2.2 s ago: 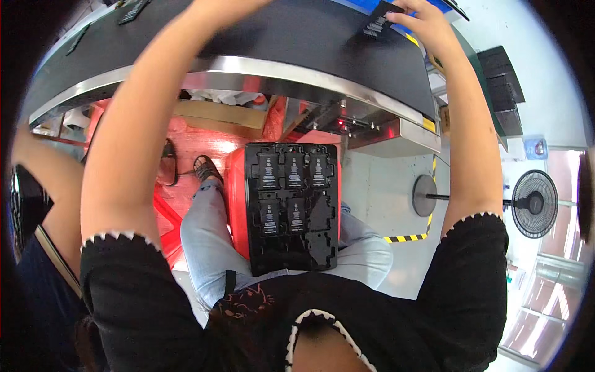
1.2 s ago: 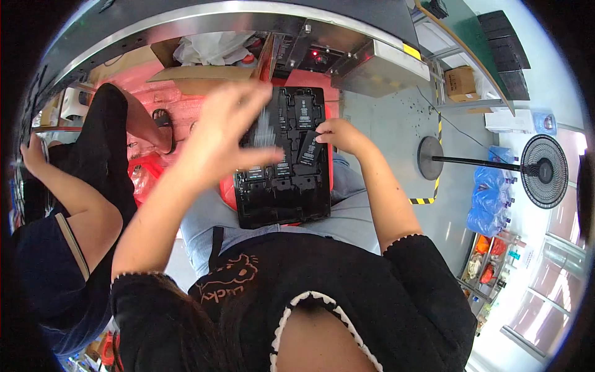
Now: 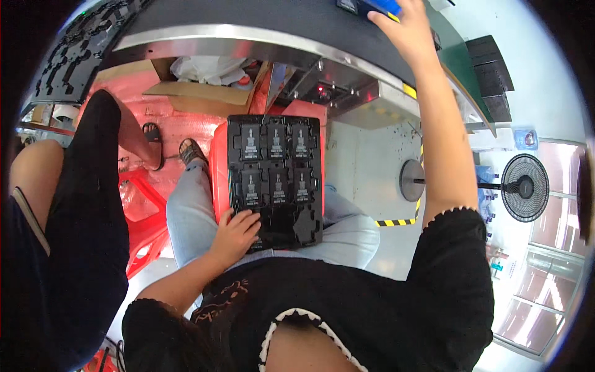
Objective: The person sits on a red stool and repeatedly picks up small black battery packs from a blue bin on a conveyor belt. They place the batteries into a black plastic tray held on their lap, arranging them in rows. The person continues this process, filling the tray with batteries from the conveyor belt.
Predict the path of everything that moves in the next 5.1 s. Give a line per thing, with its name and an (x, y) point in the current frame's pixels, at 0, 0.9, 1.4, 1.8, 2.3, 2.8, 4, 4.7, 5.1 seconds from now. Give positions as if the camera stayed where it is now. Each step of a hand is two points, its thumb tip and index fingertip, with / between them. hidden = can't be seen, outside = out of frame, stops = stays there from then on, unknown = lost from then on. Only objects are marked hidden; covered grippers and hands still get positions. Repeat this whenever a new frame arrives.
black battery pack: (349, 5) outside (307, 127) (281, 223) (280, 216) (280, 216) (280, 216) hidden hidden
black battery pack: hidden outside (313, 77) (308, 151) (303, 220) (302, 221) (306, 222) hidden hidden
black plastic tray: (79, 51) (79, 51) (79, 51) (154, 51) (196, 79) (224, 128) (297, 174) (276, 184) (272, 182)
black battery pack: hidden hidden hidden hidden hidden hidden hidden (352, 3) (383, 23)
left hand: (254, 240)/(258, 224) (237, 199)/(237, 184) (172, 69)/(206, 63) (195, 43)/(197, 41) (140, 90)/(154, 78) (117, 167)/(131, 154) (268, 243)/(282, 223) (233, 188)/(220, 175) (233, 194)/(221, 174)
right hand: (373, 17)/outside (355, 9)/outside (381, 42)/(391, 5) (290, 235)/(278, 202) (303, 234)/(300, 206) (299, 220)/(294, 203) (346, 168)/(337, 168) (314, 191)/(325, 178) (390, 39)/(383, 8)

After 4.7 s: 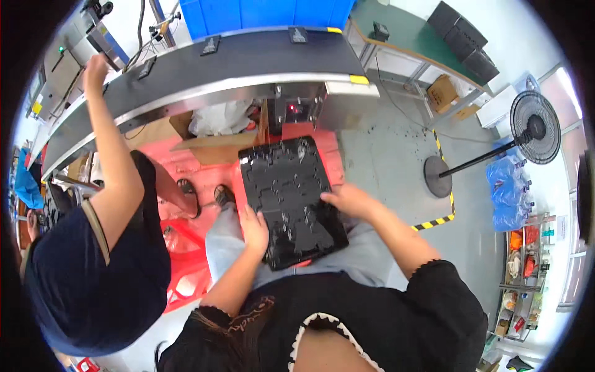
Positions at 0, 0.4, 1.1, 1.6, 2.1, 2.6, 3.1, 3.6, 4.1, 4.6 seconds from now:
black battery pack: (297, 35) (331, 39) (313, 167) (283, 166) (281, 161) stops
black battery pack: (211, 45) (211, 45) (237, 114) (260, 168) (267, 171) (261, 166) stops
black battery pack: (146, 68) (146, 68) (146, 68) (226, 42) (299, 35) (292, 122) (303, 163) (304, 161) stops
black battery pack: hidden (118, 81) (118, 81) (118, 81) (118, 81) (181, 95) (264, 123) (268, 207) (271, 207) (269, 201)
black battery pack: hidden hidden hidden (150, 63) (150, 63) (150, 63) (150, 63) (150, 63) (150, 63) (283, 34)
left hand: (258, 213)/(245, 205) (258, 218)/(245, 203) (305, 49)/(297, 24) (264, 181)/(256, 139) (262, 178)/(262, 156) (239, 51)/(236, 21) (262, 139)/(264, 87) (270, 222)/(273, 189) (276, 222)/(271, 196) (214, 59)/(211, 33)
right hand: (324, 198)/(334, 186) (341, 49)/(328, 28) (319, 184)/(303, 144) (290, 168)/(278, 150) (302, 45)/(296, 22) (309, 139)/(278, 94) (311, 171)/(300, 154) (304, 167)/(295, 148) (289, 150)/(283, 124) (289, 44)/(286, 21)

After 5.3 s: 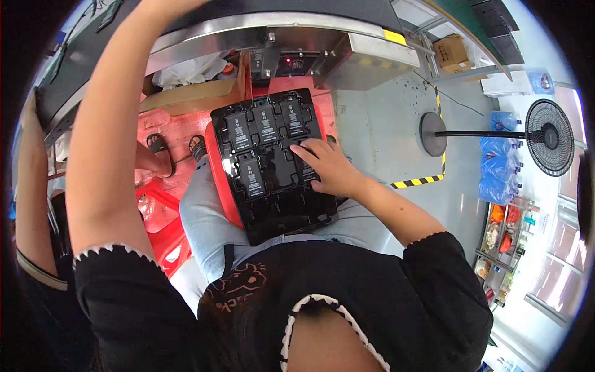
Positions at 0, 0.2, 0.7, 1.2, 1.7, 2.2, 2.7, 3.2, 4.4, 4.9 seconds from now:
black battery pack: (232, 103) (285, 115) (281, 172) stops
black battery pack: (109, 14) (109, 14) (109, 14) outside outside (318, 187) (319, 205) (318, 206) (318, 206) hidden
black battery pack: (59, 61) (59, 61) (59, 61) (59, 61) hidden hidden hidden (289, 209) (295, 215) (293, 216)
black battery pack: hidden hidden hidden hidden (74, 42) hidden hidden hidden hidden (299, 221)
left hand: outside (279, 136)/(291, 65) (287, 185)/(283, 155) (292, 182)/(284, 156) (186, 4)/outside unknown
right hand: (312, 178)/(295, 144) (312, 167)/(299, 140) (315, 149)/(313, 125) outside outside (329, 201)/(312, 155) (326, 207)/(321, 185) (336, 189)/(336, 171) (391, 39)/outside (301, 231)/(290, 192)

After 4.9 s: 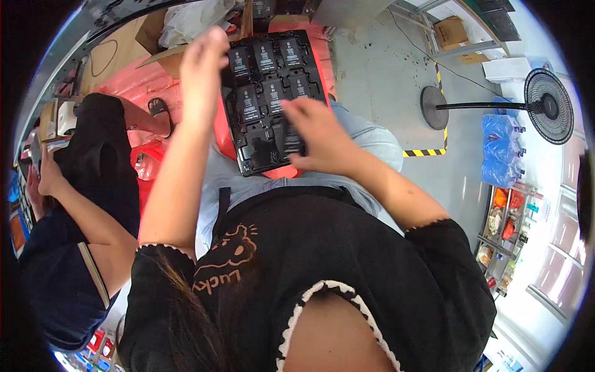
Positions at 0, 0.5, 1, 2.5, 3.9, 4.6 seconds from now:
black battery pack: (292, 135) (259, 148) hidden hidden hidden hidden
black plastic tray: (121, 9) outside (243, 103) (272, 93) (270, 94) (272, 100)
left hand: (218, 33)/(220, 31) outside (187, 108)/(198, 106) (243, 136)/(237, 139) (180, 123)/(169, 128) (175, 125)/(165, 131)
right hand: (294, 153)/(283, 102) (276, 137)/(276, 114) (325, 72)/(299, 88) (316, 115)/(323, 114) (309, 74)/(336, 66) (303, 73)/(329, 64)

